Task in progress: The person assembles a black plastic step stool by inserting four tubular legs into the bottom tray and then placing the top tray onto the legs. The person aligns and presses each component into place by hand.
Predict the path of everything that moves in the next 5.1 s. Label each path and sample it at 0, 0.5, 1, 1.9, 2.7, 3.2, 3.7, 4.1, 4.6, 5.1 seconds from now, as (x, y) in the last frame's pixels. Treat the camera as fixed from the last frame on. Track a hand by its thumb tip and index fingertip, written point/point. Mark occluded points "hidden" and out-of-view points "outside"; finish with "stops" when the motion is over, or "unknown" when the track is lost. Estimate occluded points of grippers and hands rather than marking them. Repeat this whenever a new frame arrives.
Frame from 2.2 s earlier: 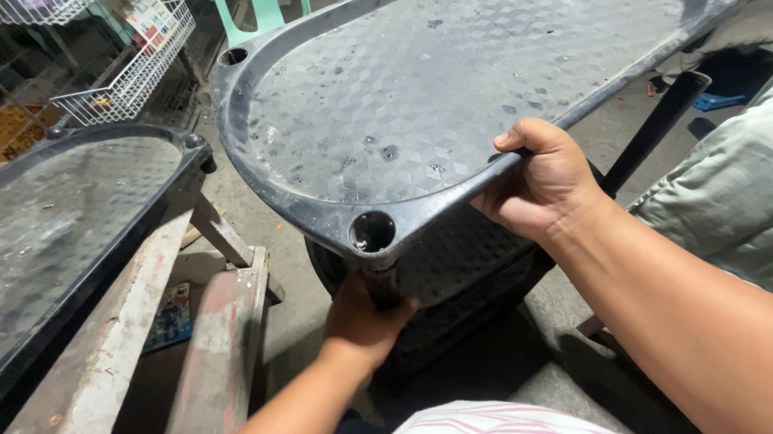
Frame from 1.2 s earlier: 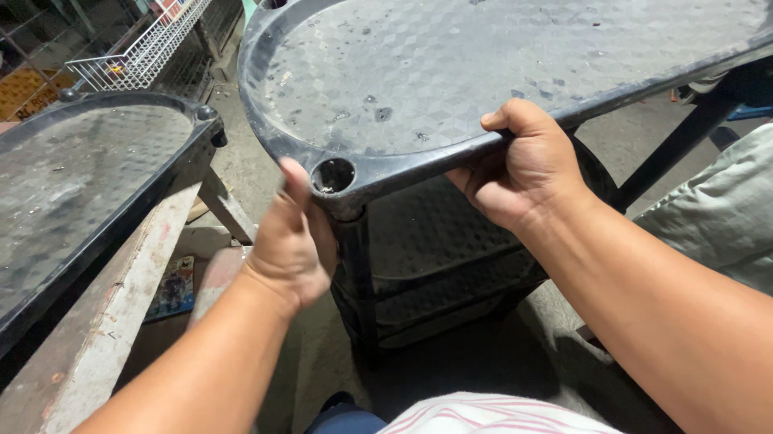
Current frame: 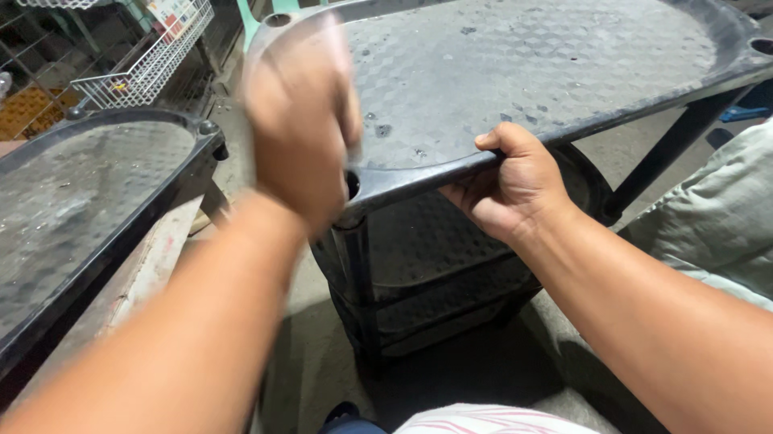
black oval plastic tray: (507, 66) (501, 65) (503, 67) (495, 77) (490, 80) (474, 71) (474, 49) (476, 56) (476, 66) (475, 69)
black tiered rack with tubular legs: (453, 259) (453, 259) (453, 259) (453, 259) (453, 259) (473, 247) (484, 249) (501, 242) stops
left hand: (314, 73)/(323, 114) outside/(276, 49) outside/(292, 74) (320, 149)/(261, 193) (337, 166)/(368, 174) (320, 148)/(339, 161) (261, 104)/(297, 119) (230, 114)/(273, 126) (223, 109)/(264, 125) (213, 110)/(252, 135)
right hand: (477, 134)/(470, 133) (475, 134)/(478, 138) (472, 134)/(472, 136) (468, 140)/(471, 145) (662, 136)/(648, 134) (690, 91)/(695, 80) (698, 101)/(702, 81) (696, 102)/(705, 82) (697, 114)/(701, 104) (682, 132)/(694, 114)

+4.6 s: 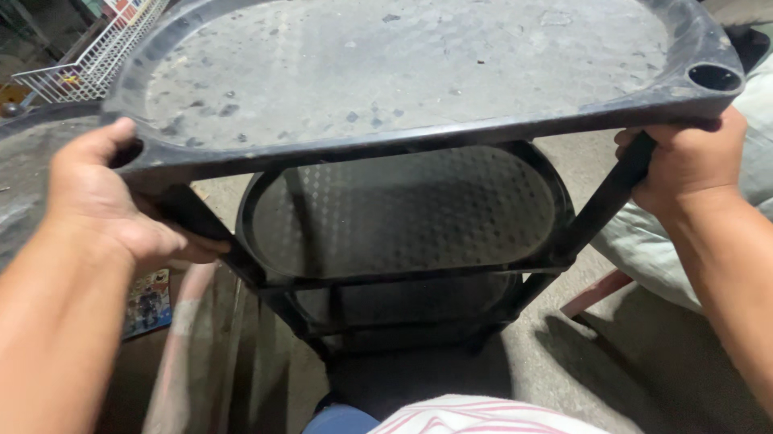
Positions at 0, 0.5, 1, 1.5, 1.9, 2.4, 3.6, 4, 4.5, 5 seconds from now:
black oval plastic tray: (405, 63) (404, 66) (402, 66) (391, 63) (386, 56) (383, 48) (372, 45) (377, 43) (392, 50) (420, 27)
black tiered rack with tubular legs: (405, 259) (408, 256) (403, 254) (397, 256) (392, 258) (393, 255) (385, 250) (376, 261) (384, 273) (384, 273)
left hand: (127, 112)/(188, 125) (119, 112)/(180, 135) (141, 170)/(151, 147) (147, 186)/(145, 150) (146, 161)/(153, 143) (151, 158)/(147, 152) (124, 141)/(151, 141) (89, 110)/(138, 95) (109, 88)/(112, 107) (321, 73)/(357, 101)
right hand: (642, 113)/(646, 102) (625, 132)/(637, 113) (680, 146)/(652, 109) (716, 123)/(661, 119) (720, 100)/(664, 114) (742, 99)/(672, 94) (742, 87)/(681, 103) (740, 89)/(682, 95) outside/(668, 19) (731, 2)/(686, 24)

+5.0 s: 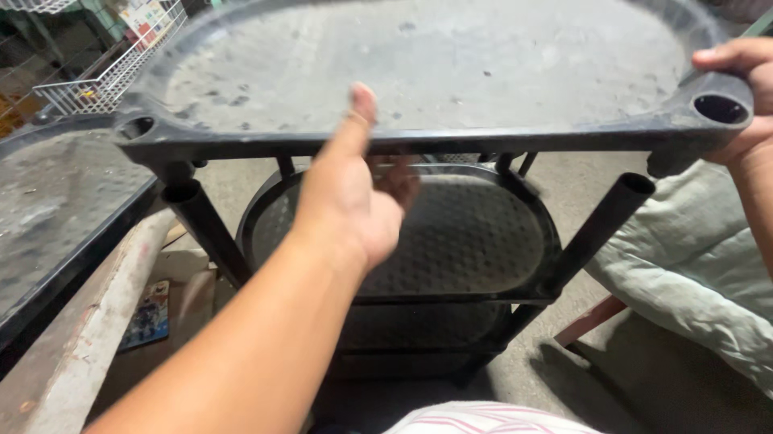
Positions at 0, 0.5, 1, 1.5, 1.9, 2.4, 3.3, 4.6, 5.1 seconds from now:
black oval plastic tray: (429, 63) (387, 49) (383, 98) (392, 152) (402, 99) (468, 68) (400, 76) (412, 89) (430, 37)
left hand: (355, 97)/(378, 124) (380, 120)/(310, 125) (286, 155)/(281, 104) (247, 160)/(272, 111) (135, 51)/(165, 27) (221, 107)/(250, 120) (193, 62)/(219, 71) (162, 40)/(205, 53) outside
right hand: (700, 53)/(663, 70) (622, 71)/(554, 83) (579, 146)/(592, 127) (527, 125)/(506, 143) (533, 112)/(527, 120) (529, 100)/(510, 108) (478, 56)/(458, 77) (706, 115)/(703, 118) (749, 18)/(720, 38)

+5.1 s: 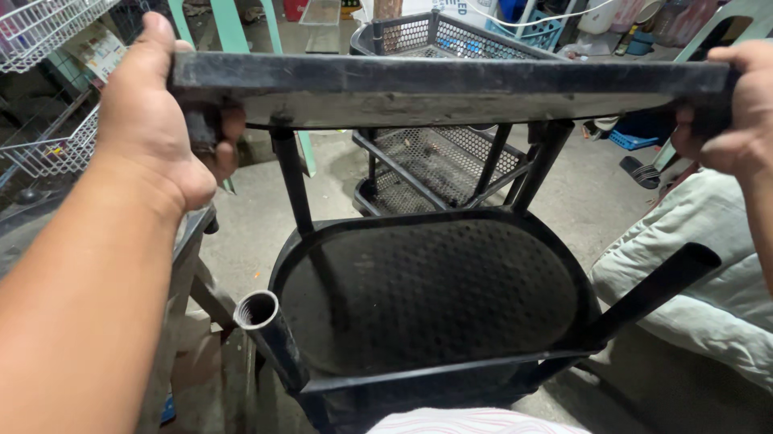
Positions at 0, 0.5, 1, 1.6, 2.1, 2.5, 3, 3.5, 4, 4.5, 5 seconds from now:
black oval plastic tray: (447, 84) (446, 65) (466, 55) (471, 54) (464, 116) (452, 136) (446, 154) (443, 166) (436, 175) stops
left hand: (150, 14)/(189, 56) (150, 11)/(183, 44) outside/(202, 15) outside/(195, 20) (162, 115)/(177, 110) (178, 177)/(183, 158) (199, 218)/(194, 188) (216, 249)/(212, 220) (216, 269)/(207, 238) (206, 275)/(197, 250) (199, 280)/(194, 251)
right hand: (715, 52)/(691, 69) (722, 17)/(699, 40) (752, 19)/(729, 44) (770, 19)/(734, 48) (729, 112)/(709, 120) (715, 147)/(698, 152) (697, 177)/(686, 176) (689, 195)/(682, 190) (681, 210)/(676, 202) (684, 219)/(681, 208) (687, 220)/(684, 207)

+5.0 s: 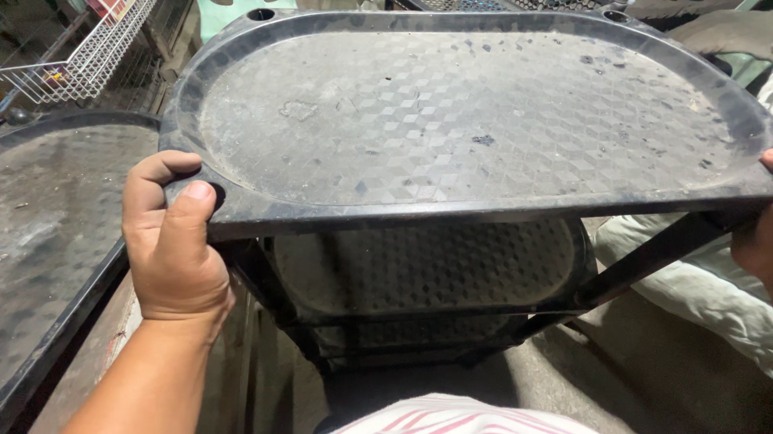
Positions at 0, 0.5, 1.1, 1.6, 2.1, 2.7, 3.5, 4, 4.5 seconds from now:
black oval plastic tray: (457, 116) (453, 117) (459, 116) (458, 112) (456, 113) (459, 112) (466, 113) (460, 117) (476, 114)
left hand: (200, 194)/(196, 164) (195, 193)/(190, 164) (199, 197)/(196, 167) (225, 220)/(155, 145) (272, 242)/(245, 195) (272, 222)/(254, 194) (228, 237)/(234, 164) (283, 216)/(236, 148) (390, 239)/(381, 188)
right hand: (735, 184)/(734, 170) (736, 183)/(738, 167) (739, 184)/(741, 165) (740, 185)/(744, 162) (738, 184)/(737, 160) (742, 181)/(735, 166) (762, 159)/(757, 139) (749, 166)/outside (625, 214)/(634, 187)

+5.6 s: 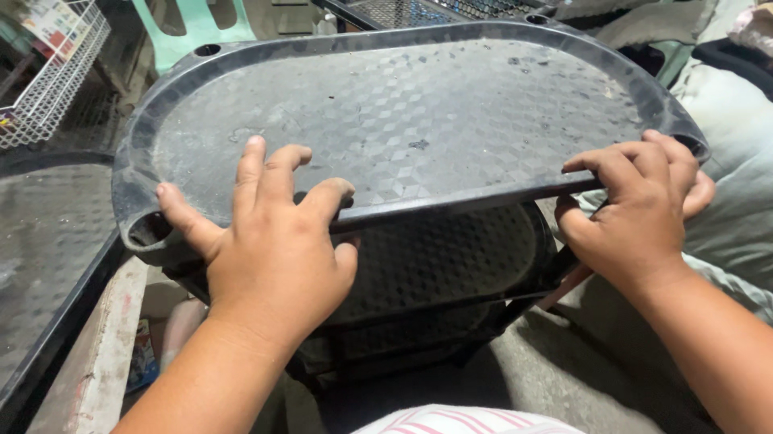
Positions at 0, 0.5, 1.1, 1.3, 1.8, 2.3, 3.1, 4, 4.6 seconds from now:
left hand: (343, 248)/(344, 198) (467, 221)/(507, 154) (447, 200)/(497, 159) (459, 203)/(506, 163) (465, 204)/(512, 165) (468, 204)/(512, 168) (473, 208)/(514, 173) (478, 207)/(516, 175) (482, 205)/(515, 174)
right hand: (568, 204)/(571, 181) (625, 211)/(713, 143) (605, 219)/(620, 162) (585, 213)/(597, 178) (588, 220)/(605, 182) (591, 220)/(601, 190) (591, 218)/(601, 193) (594, 222)/(606, 197) (595, 220)/(609, 195)

